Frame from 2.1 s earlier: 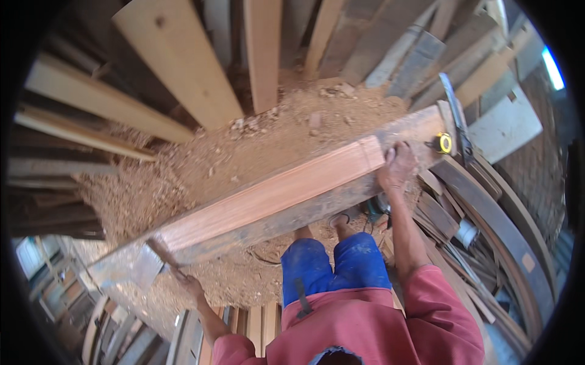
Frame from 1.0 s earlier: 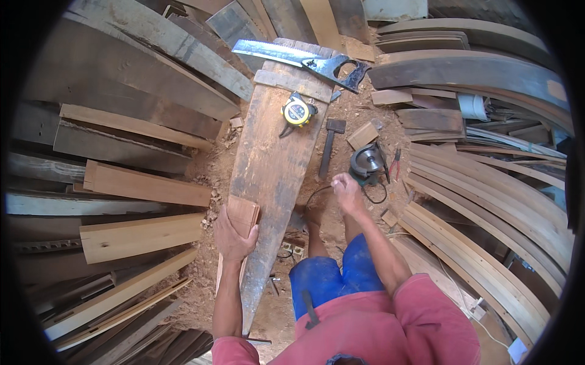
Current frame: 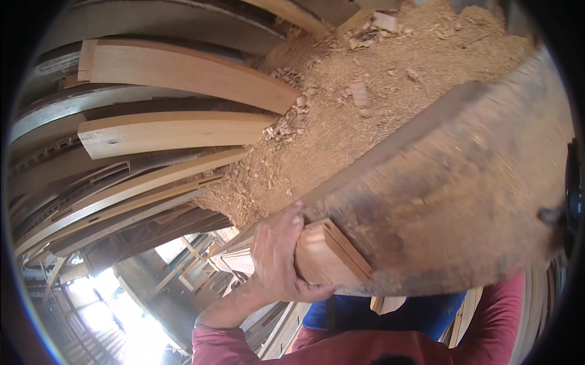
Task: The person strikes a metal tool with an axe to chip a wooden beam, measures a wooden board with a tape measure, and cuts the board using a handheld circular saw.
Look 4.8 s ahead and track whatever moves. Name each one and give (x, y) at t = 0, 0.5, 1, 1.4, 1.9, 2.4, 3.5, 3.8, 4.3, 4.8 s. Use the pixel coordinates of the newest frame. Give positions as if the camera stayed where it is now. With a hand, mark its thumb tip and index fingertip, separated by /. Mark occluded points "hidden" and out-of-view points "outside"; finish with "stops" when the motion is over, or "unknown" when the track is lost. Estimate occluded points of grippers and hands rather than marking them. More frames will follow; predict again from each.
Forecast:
axe with dark wedge head and dark handle: hidden hidden hidden (426, 239) (431, 310) outside (358, 306) (353, 316) hidden hidden
metal chisel with pale mushroomed handle end: hidden hidden hidden hidden (477, 287) outside (355, 273) outside (465, 173) (499, 230)
left hand: (338, 272)/(296, 214) (340, 277)/(300, 222) (339, 277)/(295, 224) (336, 257)/(310, 199) (325, 209)/(308, 165) (333, 186)/(316, 147) (369, 258)/(390, 271) outside (558, 193)/(541, 140) unknown
right hand: (492, 166)/(498, 161) (484, 170)/(489, 167) (480, 169)/(482, 167) (459, 212)/(459, 205) (455, 301)/(464, 278) outside (372, 294)/(373, 268) (341, 305)/(367, 281) unknown

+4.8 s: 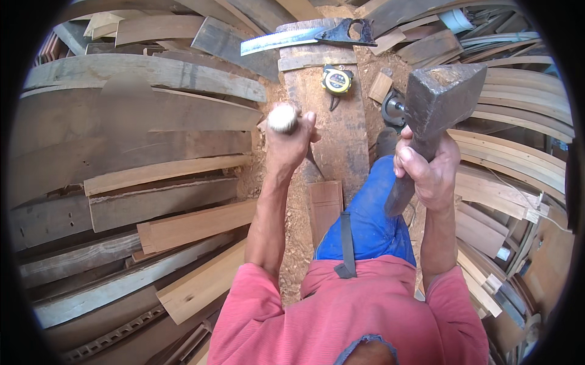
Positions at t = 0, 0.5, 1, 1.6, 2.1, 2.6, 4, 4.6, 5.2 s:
axe with dark wedge head and dark handle: (430, 128) (418, 111) (431, 102) (387, 56) (336, 66) (373, 70) (397, 58) (355, 93) (382, 68)
metal chisel with pale mushroomed handle end: (294, 135) (297, 136) (306, 131) (307, 133) (313, 134) (294, 177) (310, 152) (322, 151) (311, 153)
left hand: (312, 115)/(299, 111) (304, 107)/(292, 105) (318, 110)/(303, 104) (316, 103)/(306, 96) (326, 107)/(316, 100) (317, 153)/(311, 149) (320, 128)/(315, 133) (335, 128)/(328, 125) (322, 131)/(314, 132)
right hand: (404, 148)/(403, 138) (396, 133)/(396, 125) (407, 121)/(406, 108) (360, 72)/(369, 55) (349, 87)/(340, 67) (362, 87)/(364, 72) (378, 79)/(374, 49) (365, 114)/(358, 92) (376, 95)/(365, 72)

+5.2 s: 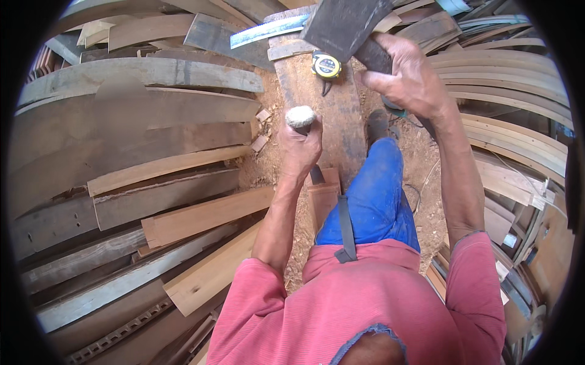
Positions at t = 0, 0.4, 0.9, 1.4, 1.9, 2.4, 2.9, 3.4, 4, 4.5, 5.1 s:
axe with dark wedge head and dark handle: (367, 49) (334, 85) (338, 84) (328, 77) (328, 102) (384, 49) (364, 47) (365, 66) (348, 55) (346, 96) (464, 189)
metal chisel with pale mushroomed handle end: (306, 139) (308, 144) (307, 144) (298, 147) (304, 150) (313, 139) (325, 138) (313, 141) (321, 140) (320, 143) (299, 175)
left hand: (316, 116)/(308, 118) (320, 121)/(311, 118) (316, 125)/(310, 124) (308, 127)/(298, 124) (315, 126)/(307, 124) (326, 119)/(321, 123) (333, 118)/(330, 128) (325, 120)/(322, 124) (329, 117)/(325, 124) (333, 117)/(329, 122) (317, 160)/(306, 162)
right hand: (363, 77)/(351, 54) (352, 104)/(346, 87) (349, 110)/(342, 89) (344, 97)/(339, 78) (347, 115)/(341, 96) (371, 76)/(362, 41) (359, 91)/(354, 75) (360, 96)/(353, 70) (356, 86)/(350, 70) (360, 112)/(352, 88) (414, 217)/(426, 194)

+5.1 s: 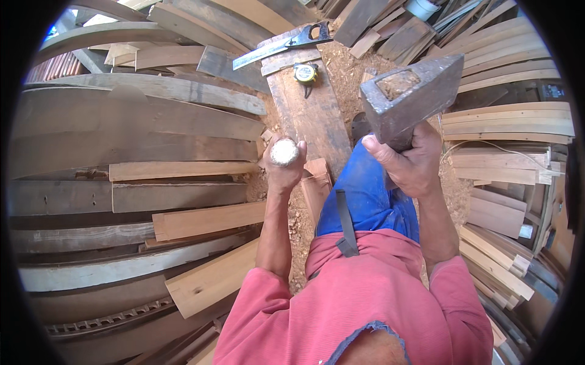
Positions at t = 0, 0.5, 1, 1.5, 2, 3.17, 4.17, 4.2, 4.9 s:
axe with dark wedge head and dark handle: (407, 109) (448, 137) (449, 176) (456, 169) (390, 171) (357, 152) (430, 165) (433, 165) (385, 144)
metal chisel with pale mushroomed handle end: (288, 158) (287, 162) (290, 171) (287, 167) (301, 172) (291, 157) (297, 159) (299, 159) (303, 159)
left hand: (302, 144)/(293, 147) (300, 146)/(293, 151) (308, 156)/(298, 156) (303, 152)/(294, 151) (318, 160)/(309, 159) (319, 151)/(305, 135) (316, 147)/(307, 149) (316, 147)/(307, 149) (322, 151)/(312, 144)
right hand: (368, 142)/(377, 126) (404, 168)/(416, 156) (390, 194)/(402, 166) (385, 189)/(404, 170) (364, 183)/(364, 163) (355, 181)/(356, 159) (386, 184)/(392, 164) (386, 182)/(392, 163) (367, 179)/(371, 151)

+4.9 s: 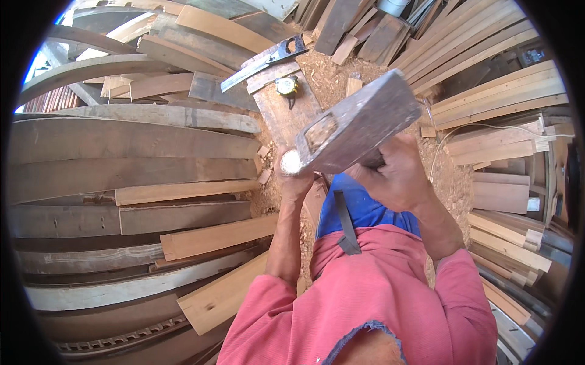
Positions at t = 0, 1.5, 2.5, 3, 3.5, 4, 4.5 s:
axe with dark wedge head and dark handle: (358, 132) (368, 113) (391, 111) (362, 136) (367, 164) (391, 172) (370, 153)
metal chisel with pale mushroomed handle end: (293, 164) (272, 168) (273, 169) (283, 178) (295, 153) (257, 186) (295, 137)
left hand: (311, 154)/(300, 149) (284, 152)/(277, 156) (285, 155)/(277, 158) (300, 164)/(291, 167) (303, 147)/(288, 137) (292, 167)/(285, 154) (300, 107)/(298, 116)
right hand: (348, 168)/(346, 141) (335, 156)/(337, 132) (342, 159)/(352, 135) (335, 164)/(335, 142) (333, 185)/(341, 175) (355, 182)/(367, 175) (341, 171)/(349, 171)

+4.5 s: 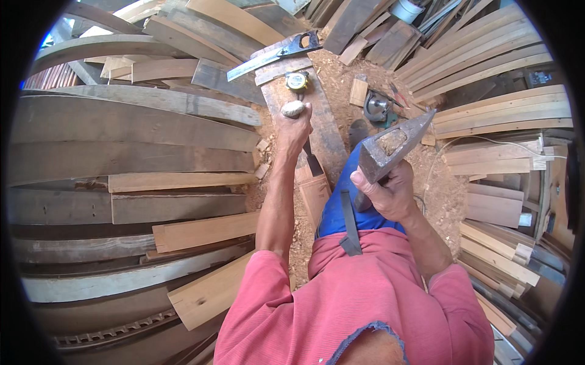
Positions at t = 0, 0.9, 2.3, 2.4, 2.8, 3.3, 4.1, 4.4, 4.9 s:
axe with dark wedge head and dark handle: (384, 160) (315, 80) (308, 74) (304, 95) (310, 102) (409, 160) (414, 182) (420, 169) (378, 125)
metal chisel with pale mushroomed handle end: (302, 135) (306, 138) (282, 143) (283, 145) (283, 146) (282, 207) (408, 172) (414, 183) (383, 142)
left hand: (310, 105)/(306, 114) (312, 112)/(311, 116) (289, 117)/(285, 122) (290, 119)/(287, 124) (292, 120)/(289, 123) (298, 206)/(304, 190) (390, 189)/(398, 166) (314, 183)/(292, 168) (313, 186)/(293, 175)
right hand: (354, 175)/(360, 175) (323, 91)/(328, 84) (311, 94)/(319, 87) (312, 110)/(318, 101) (316, 113)/(321, 102) (392, 159)/(394, 154) (410, 164)/(401, 159) (413, 168)/(417, 169) (378, 128)/(379, 125)

